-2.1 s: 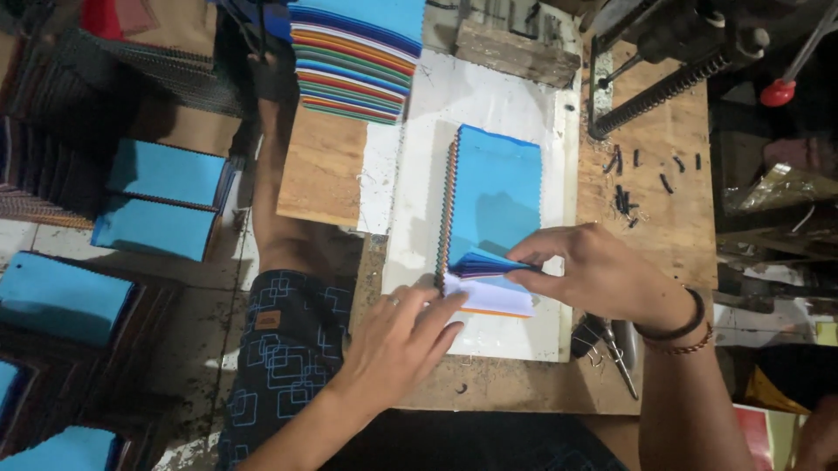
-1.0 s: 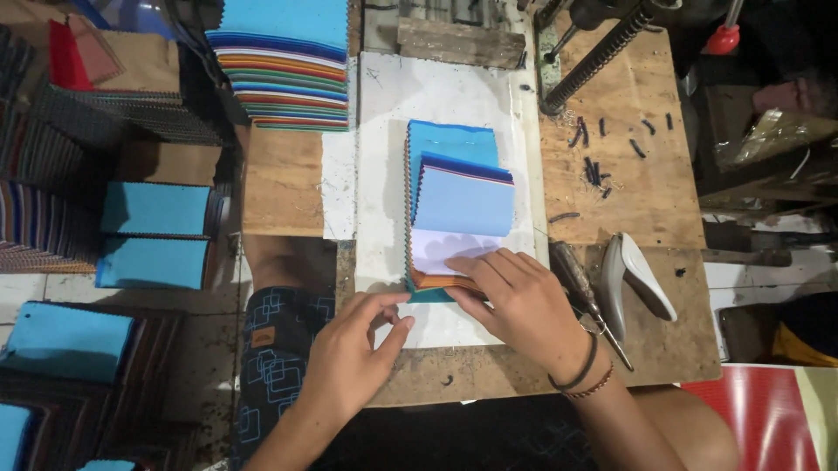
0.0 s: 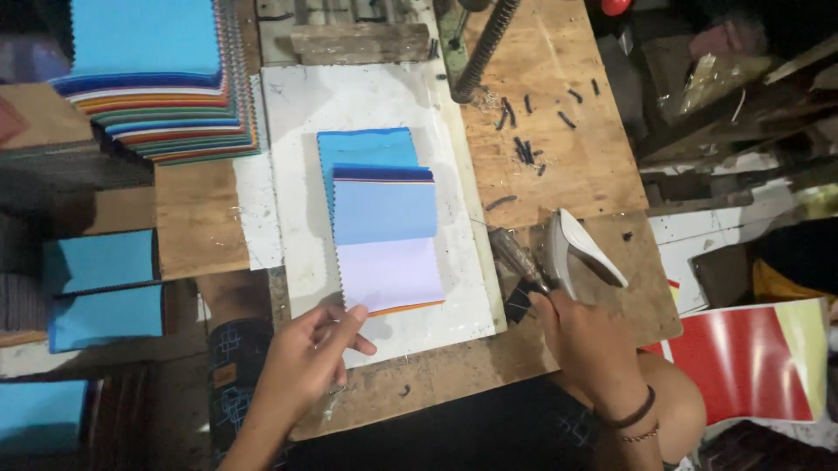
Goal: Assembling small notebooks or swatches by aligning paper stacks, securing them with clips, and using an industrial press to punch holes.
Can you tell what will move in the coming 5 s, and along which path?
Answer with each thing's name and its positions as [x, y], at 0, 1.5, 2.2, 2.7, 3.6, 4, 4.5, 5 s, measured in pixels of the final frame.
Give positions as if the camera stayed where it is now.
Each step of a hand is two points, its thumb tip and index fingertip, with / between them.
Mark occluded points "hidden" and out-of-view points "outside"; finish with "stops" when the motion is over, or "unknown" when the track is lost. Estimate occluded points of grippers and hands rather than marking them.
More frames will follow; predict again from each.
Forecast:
black binder clip: [520, 302] [356, 341] [362, 332] [378, 342] [393, 309] [384, 306] [378, 306] [348, 334]
left hand: [362, 312]/[367, 330] [359, 305]/[351, 332] [358, 304]/[358, 329] [353, 300]/[357, 325] [352, 309]/[352, 332] [355, 313]/[356, 329] [353, 307]/[336, 322] [348, 236]/[311, 186]
right hand: [534, 305]/[561, 323] [375, 365]/[375, 390] [383, 352]/[382, 382] [402, 367]/[393, 398] [411, 332]/[393, 361] [400, 331]/[378, 358] [398, 327]/[368, 353] [416, 227]/[432, 182]

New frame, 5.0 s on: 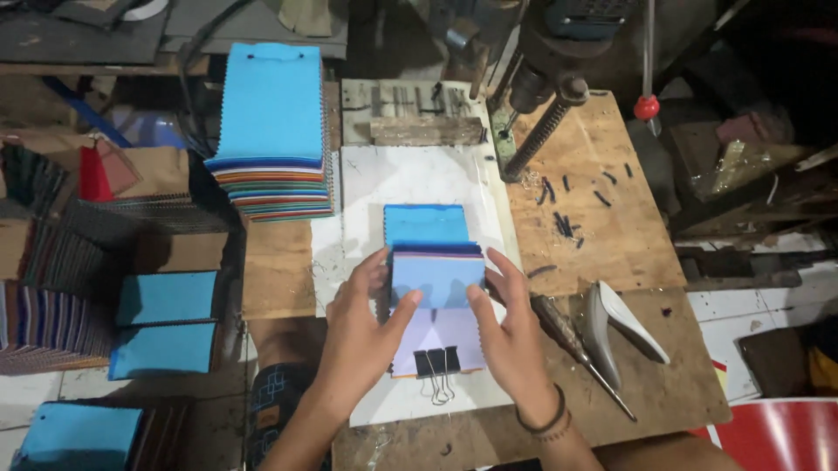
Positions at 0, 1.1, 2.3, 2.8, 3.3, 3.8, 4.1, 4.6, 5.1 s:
blue-topped fabric swatch booklet: [432, 285] [425, 295] [431, 322] [398, 343] [395, 340] stops
grey and white stapler: [618, 327] [618, 327] [607, 304] [409, 339] [388, 326] [386, 323] [389, 324] [380, 324] [382, 320]
left hand: [416, 296]/[386, 250] [441, 400]/[413, 343] [367, 266]/[372, 244] [343, 302]/[356, 302] [348, 302]/[354, 307] [346, 302]/[354, 302] [347, 302]/[355, 298] [348, 303]/[355, 302] [355, 304]/[354, 305]
right hand: [476, 292]/[488, 253] [474, 356]/[464, 322] [604, 320]/[608, 281] [412, 355]/[409, 310] [385, 335]/[385, 305] [385, 337]/[386, 302] [393, 343]/[385, 305] [381, 338]/[382, 302] [379, 337]/[387, 304]

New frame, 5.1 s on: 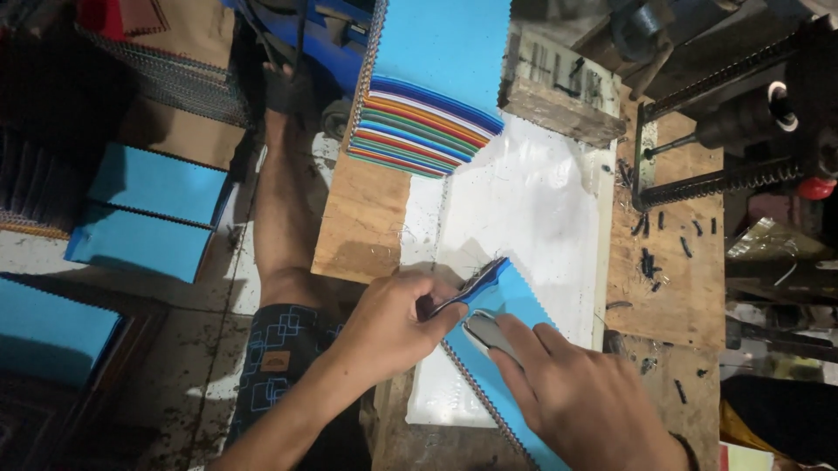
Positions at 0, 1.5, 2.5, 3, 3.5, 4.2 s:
blue-topped fabric swatch booklet: [504, 364] [531, 387] [540, 374] [557, 332] [587, 322] [573, 314]
grey and white stapler: [500, 343] [589, 370] [635, 332] [693, 385] [719, 393] [831, 454]
left hand: [463, 310]/[456, 307] [496, 306]/[482, 273] [479, 352]/[481, 298] [496, 267]/[544, 257] [524, 389]/[532, 348] [455, 351]/[489, 324]
right hand: [494, 363]/[504, 323] [563, 366]/[552, 317] [645, 333]/[642, 306] [680, 379]/[687, 360] [682, 377]/[679, 356] [593, 424]/[590, 391]

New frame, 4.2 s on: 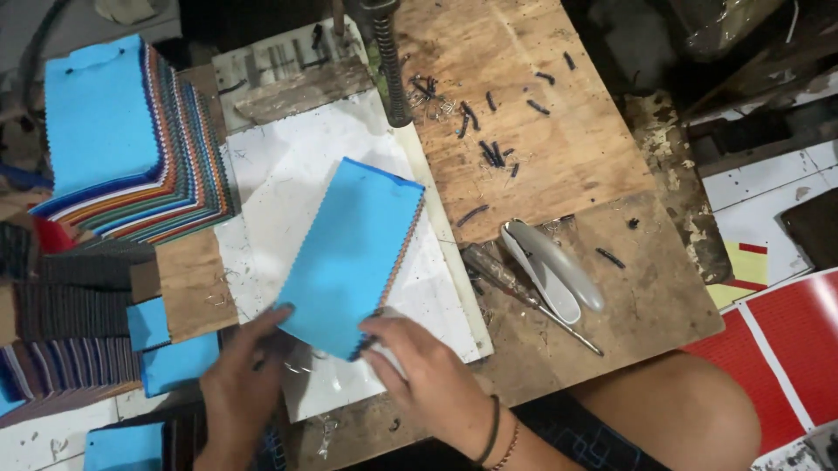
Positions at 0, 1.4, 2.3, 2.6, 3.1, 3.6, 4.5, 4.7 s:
blue-topped fabric swatch booklet: [351, 259] [344, 130] [337, 119] stops
left hand: [275, 344]/[279, 310] [296, 199]/[273, 155] [282, 189]/[258, 152] [283, 189]/[262, 151] [285, 187]/[259, 148] [288, 188]/[263, 149] [290, 191]/[269, 152] [288, 193]/[262, 151]
right hand: [367, 354]/[364, 324] [418, 103]/[427, 97] [422, 96]/[424, 87] [419, 95]/[422, 84] [413, 93]/[412, 85] [420, 85]/[419, 86] [412, 82]/[408, 76] [411, 79]/[410, 75]

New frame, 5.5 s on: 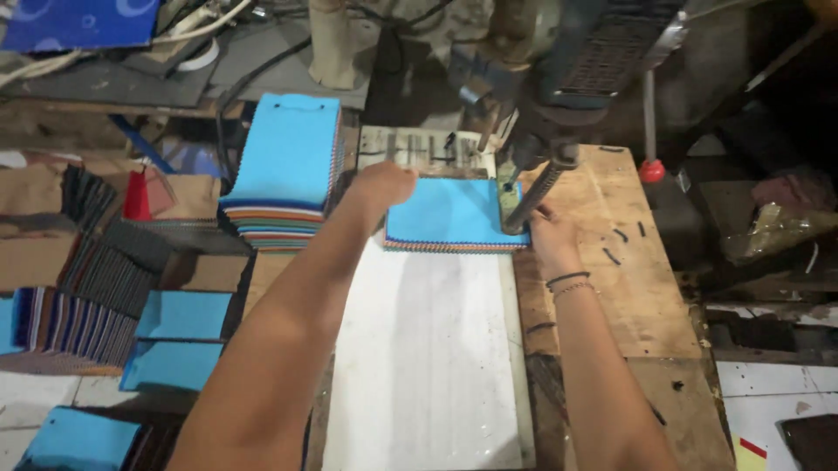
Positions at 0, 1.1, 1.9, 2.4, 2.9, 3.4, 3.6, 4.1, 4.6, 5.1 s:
drill press lever with red knobs: [649, 98] [649, 98] [649, 98] [678, 42] [674, 68] outside outside [734, 0] [750, 25] [720, 43]
left hand: [411, 173]/[396, 183] [400, 180]/[349, 153] [439, 252]/[435, 227] [488, 218]/[487, 191] [488, 222]/[488, 192] [489, 219]/[488, 190] [488, 220]/[487, 190] [487, 222]/[486, 190] [489, 221]/[491, 191] [491, 223]/[496, 194]
right hand: [520, 210]/[516, 200] [516, 204]/[515, 197] [546, 202]/[540, 194] outside [683, 62]/[659, 51] outside outside outside outside outside/[811, 96]

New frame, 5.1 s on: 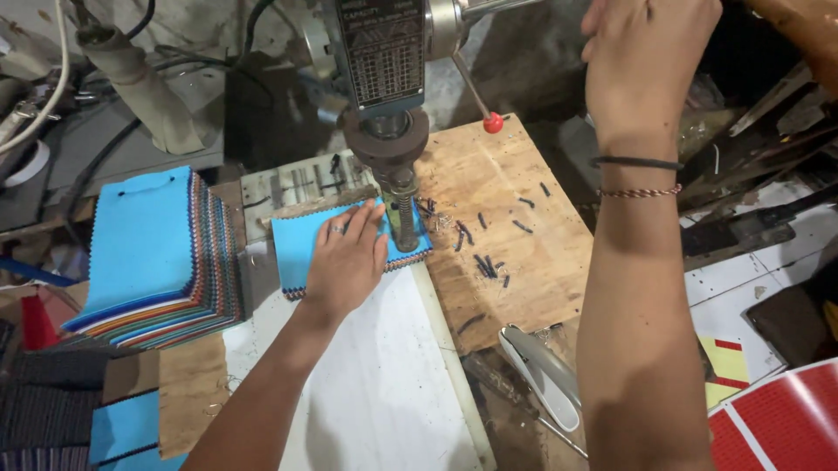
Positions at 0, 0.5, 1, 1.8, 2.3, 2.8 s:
drill press lever with red knobs: [491, 13] [510, 7] [515, 12] [534, 15] [563, 10] [583, 4]
right hand: outside/[597, 39] outside/[597, 55] outside/[608, 2] outside/[609, 16] [632, 75]/[628, 55] [670, 69]/[657, 58]

